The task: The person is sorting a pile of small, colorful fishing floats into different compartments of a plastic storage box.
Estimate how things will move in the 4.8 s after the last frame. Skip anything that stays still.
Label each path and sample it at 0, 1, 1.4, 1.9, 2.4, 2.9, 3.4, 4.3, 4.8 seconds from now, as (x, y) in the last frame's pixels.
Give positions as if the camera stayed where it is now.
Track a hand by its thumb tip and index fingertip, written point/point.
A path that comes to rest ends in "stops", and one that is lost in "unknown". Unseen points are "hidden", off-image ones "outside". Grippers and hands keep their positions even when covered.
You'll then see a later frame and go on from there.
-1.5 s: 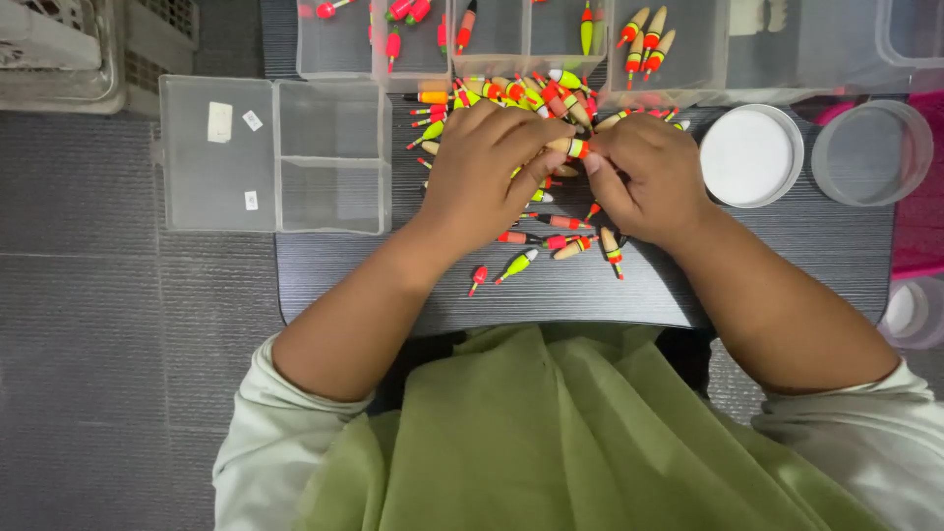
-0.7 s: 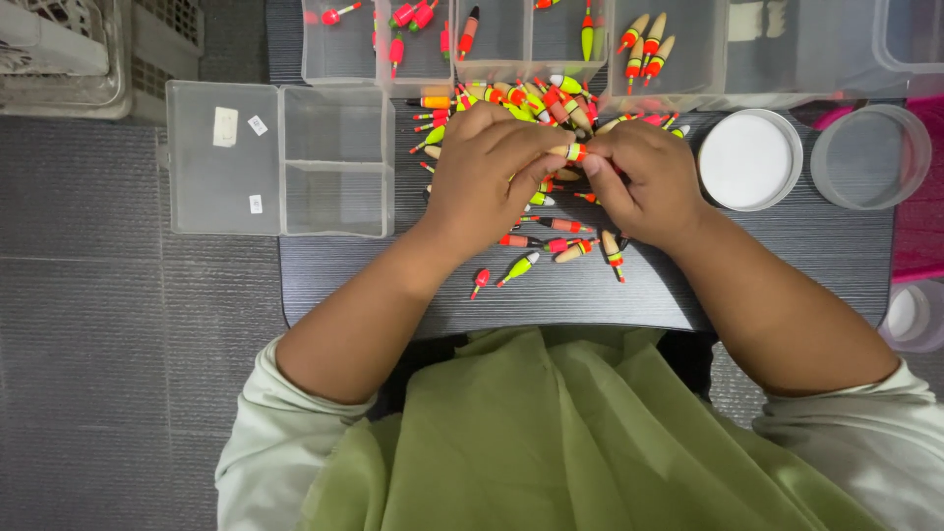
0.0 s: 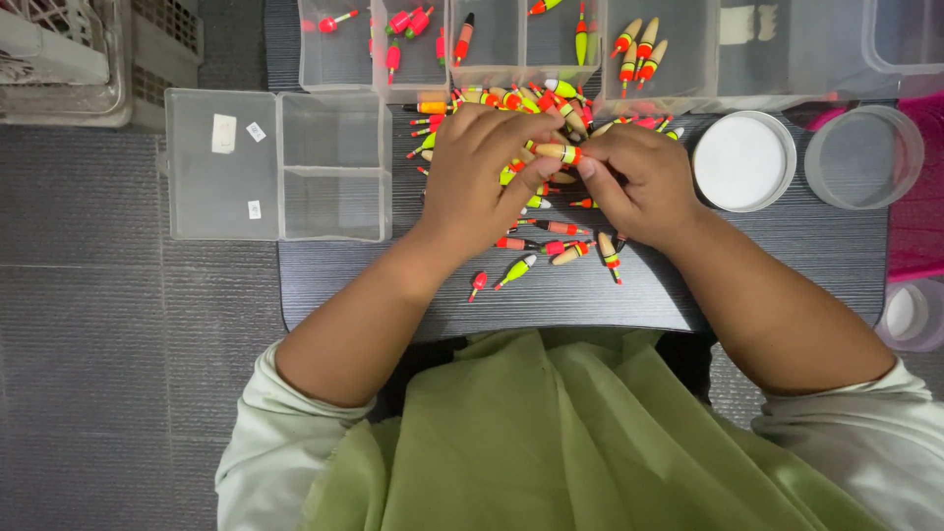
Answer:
tan wooden float with red and yellow bands: (561, 153) outside stops
tan wooden float with red and yellow bands: hidden (574, 142) (567, 151) (568, 152) (569, 149) (570, 149) (569, 147) (624, 83) (656, 58)
left hand: (553, 162)/(565, 130) (537, 148)/(547, 114) (546, 157)/(552, 148) (546, 154)/(551, 145) (544, 151)/(552, 144) (545, 150)/(553, 143) (546, 151)/(552, 143) (545, 169)/(545, 133) (539, 178)/(537, 165)
right hand: (587, 161)/(577, 158) (587, 155)/(592, 128) (571, 159)/(572, 139) (576, 160)/(579, 139) (574, 159)/(584, 137) (577, 160)/(585, 136) (576, 159)/(586, 136) (627, 108)/(646, 85) (563, 175)/(565, 152)

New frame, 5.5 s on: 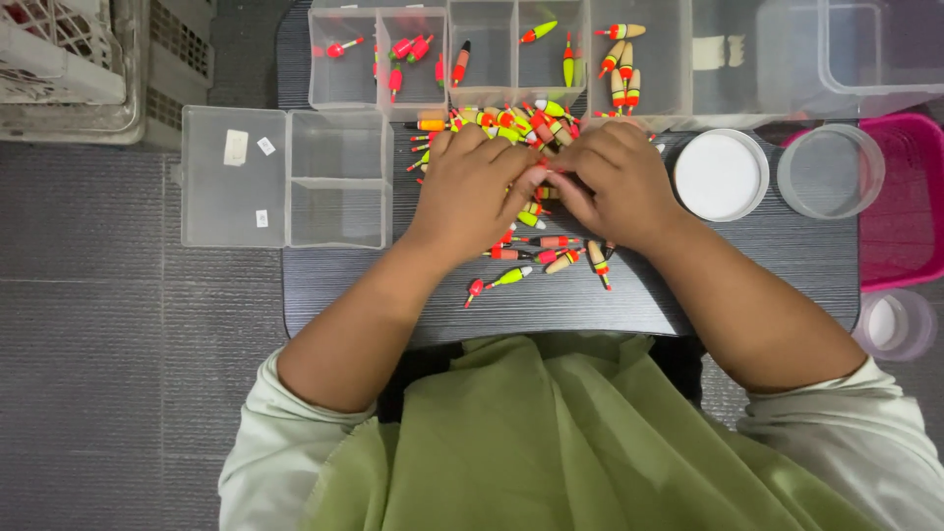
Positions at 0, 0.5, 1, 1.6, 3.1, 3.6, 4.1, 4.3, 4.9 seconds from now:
slim salmon float with black tip: (543, 173) (538, 163) (538, 160) (542, 153) (474, 61) (466, 63) stops
left hand: (539, 173)/(534, 161) (543, 173)/(544, 151) (538, 170)/(539, 151) (541, 160)/(542, 137) (472, 80)/(471, 63) (513, 152)/(513, 137) (516, 154)/(514, 125) (520, 165)/(518, 151) (526, 163)/(526, 138)
right hand: (551, 176)/(553, 163) (556, 175)/(563, 171) (561, 166)/(562, 162) (565, 164)/(564, 152) (546, 176)/(552, 163) (554, 169)/(555, 153) (552, 161)/(556, 148) (554, 165)/(558, 154) (559, 157)/(561, 150)

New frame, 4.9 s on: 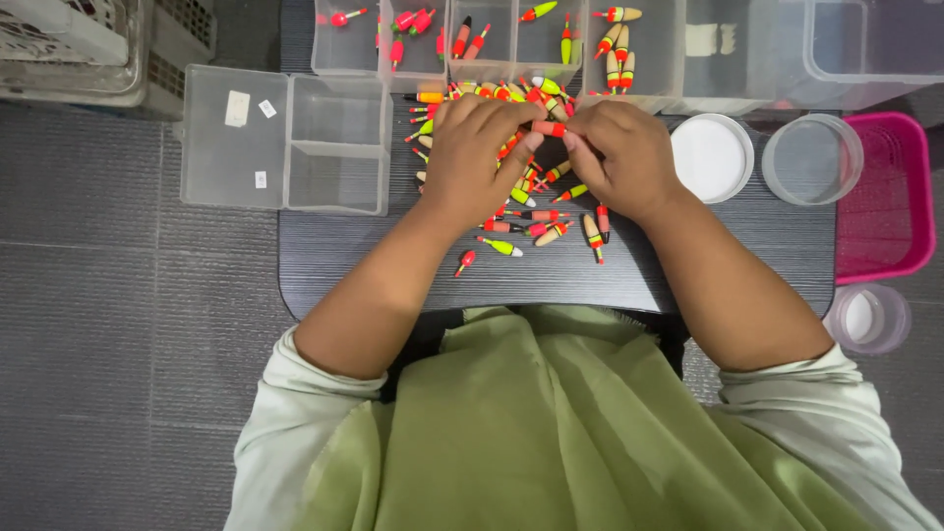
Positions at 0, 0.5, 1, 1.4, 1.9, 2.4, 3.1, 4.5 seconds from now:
slim salmon float with black tip: (547, 128) (547, 127) (550, 127) (549, 127) (550, 129) (489, 57) stops
left hand: (540, 139)/(540, 115) (533, 138)/(542, 116) (535, 138)/(544, 116) (538, 138)/(542, 116) (533, 130)/(526, 127) (451, 74)/(473, 61) (534, 152)/(535, 140) (529, 143)/(535, 131)
right hand: (570, 138)/(573, 131) (571, 136)/(574, 129) (571, 134)/(574, 127) (572, 135)/(573, 126) (575, 136)/(577, 130) (572, 168)/(560, 147) (564, 151)/(563, 127) (562, 148)/(568, 133)

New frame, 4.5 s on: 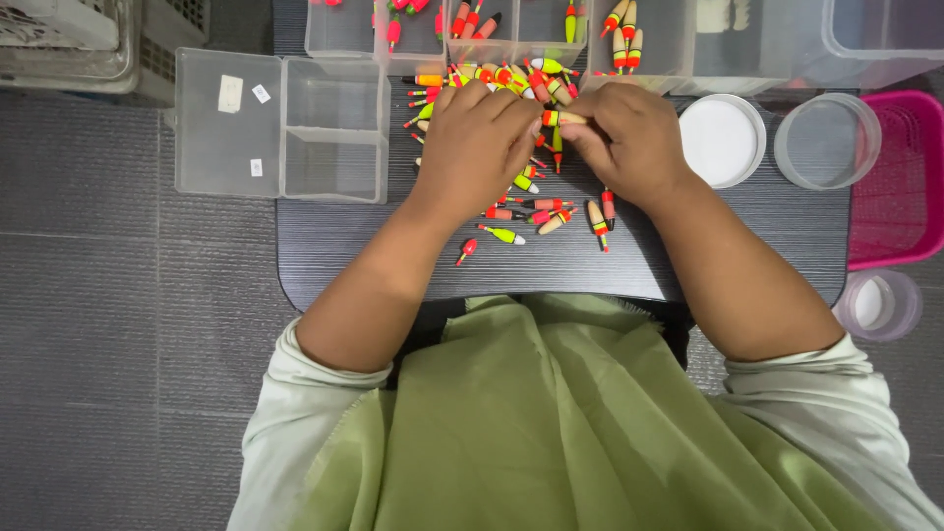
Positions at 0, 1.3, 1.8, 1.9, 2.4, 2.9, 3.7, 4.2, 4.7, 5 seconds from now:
tan wooden float with red and yellow bands: (562, 118) (565, 104) (641, 21) stops
neon yellow float with orange band: (558, 145) (558, 145) (558, 145) (558, 145) (544, 135) (542, 124) (546, 120) (546, 117) stops
left hand: (531, 123)/(537, 109) (532, 117)/(538, 89) (519, 116)/(530, 89) (519, 119)/(530, 91) (527, 117)/(537, 94) (541, 132)/(542, 114) (540, 131)/(549, 108) (543, 128)/(544, 105) (541, 121)/(538, 108) (544, 124)/(543, 98)
right hand: (565, 127)/(572, 111) (573, 117)/(583, 99) (573, 136)/(589, 144) (566, 161)/(581, 159) (565, 145)/(575, 144) (563, 133)/(565, 127) (570, 129)/(569, 127) (570, 127)/(571, 121) stops

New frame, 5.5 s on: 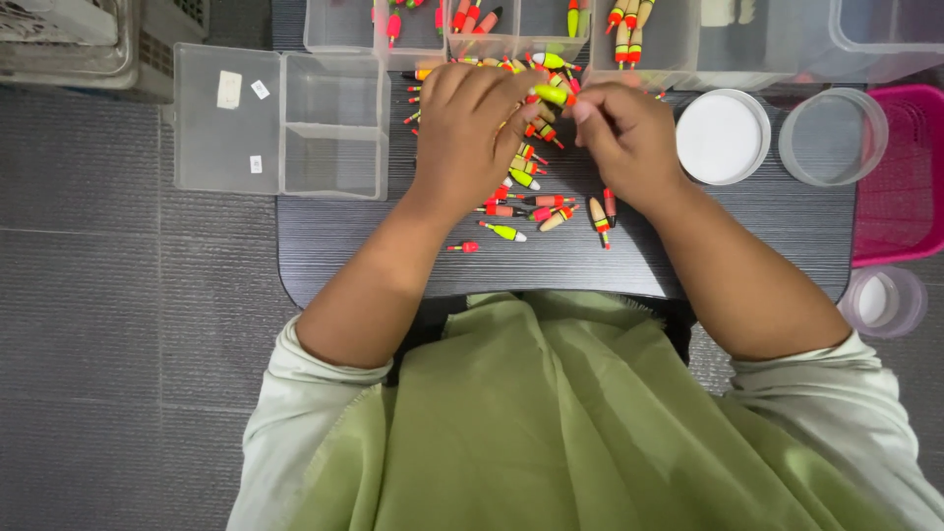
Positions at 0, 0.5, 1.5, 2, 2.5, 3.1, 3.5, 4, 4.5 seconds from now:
neon yellow float with orange band: (553, 94) (525, 21) stops
tan wooden float with red and yellow bands: hidden hidden (546, 125) (548, 120) (549, 113) (550, 112) (551, 113) (551, 114) (635, 40)
left hand: (538, 110)/(540, 77) (524, 97)/(523, 54) (547, 126)/(538, 113) (544, 117)/(545, 104) (543, 120)/(549, 102) (546, 119)/(547, 99) (543, 120)/(545, 103) (543, 120)/(543, 102) (539, 110)/(534, 66)
right hand: (581, 112)/(572, 116) (580, 102)/(566, 87) (564, 131)/(566, 124) (568, 129)/(565, 121) (570, 124)/(571, 115) (572, 123)/(572, 113) (573, 124)/(572, 113) (574, 125)/(573, 121) (648, 80)/(632, 65)

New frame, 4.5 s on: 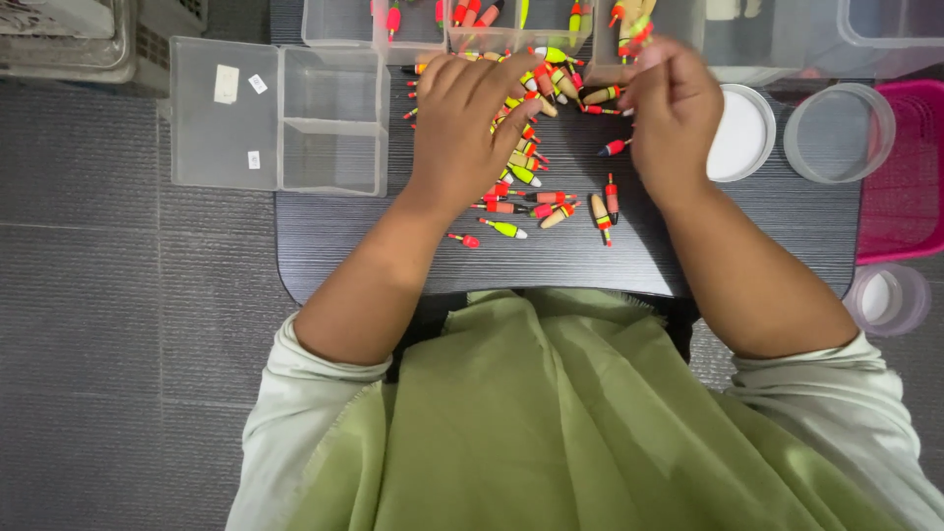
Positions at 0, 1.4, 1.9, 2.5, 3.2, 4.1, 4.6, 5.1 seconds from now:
slim salmon float with black tip: hidden (544, 92) (553, 94) (557, 98) (557, 96) (483, 105) hidden hidden
left hand: (540, 102)/(535, 57) (537, 98)/(533, 76) (523, 105)/(529, 89) (530, 102)/(536, 89) (532, 99)/(534, 90) (505, 80)/(508, 70) (473, 55)/(469, 13) (528, 96)/(534, 65)
right hand: (652, 71)/(635, 55) (548, 100)/(559, 81) (558, 103)/(568, 84) (562, 101)/(576, 96) (567, 102)/(574, 95) (567, 101)/(570, 81) (557, 121)/(563, 87) (542, 126)/(548, 92)

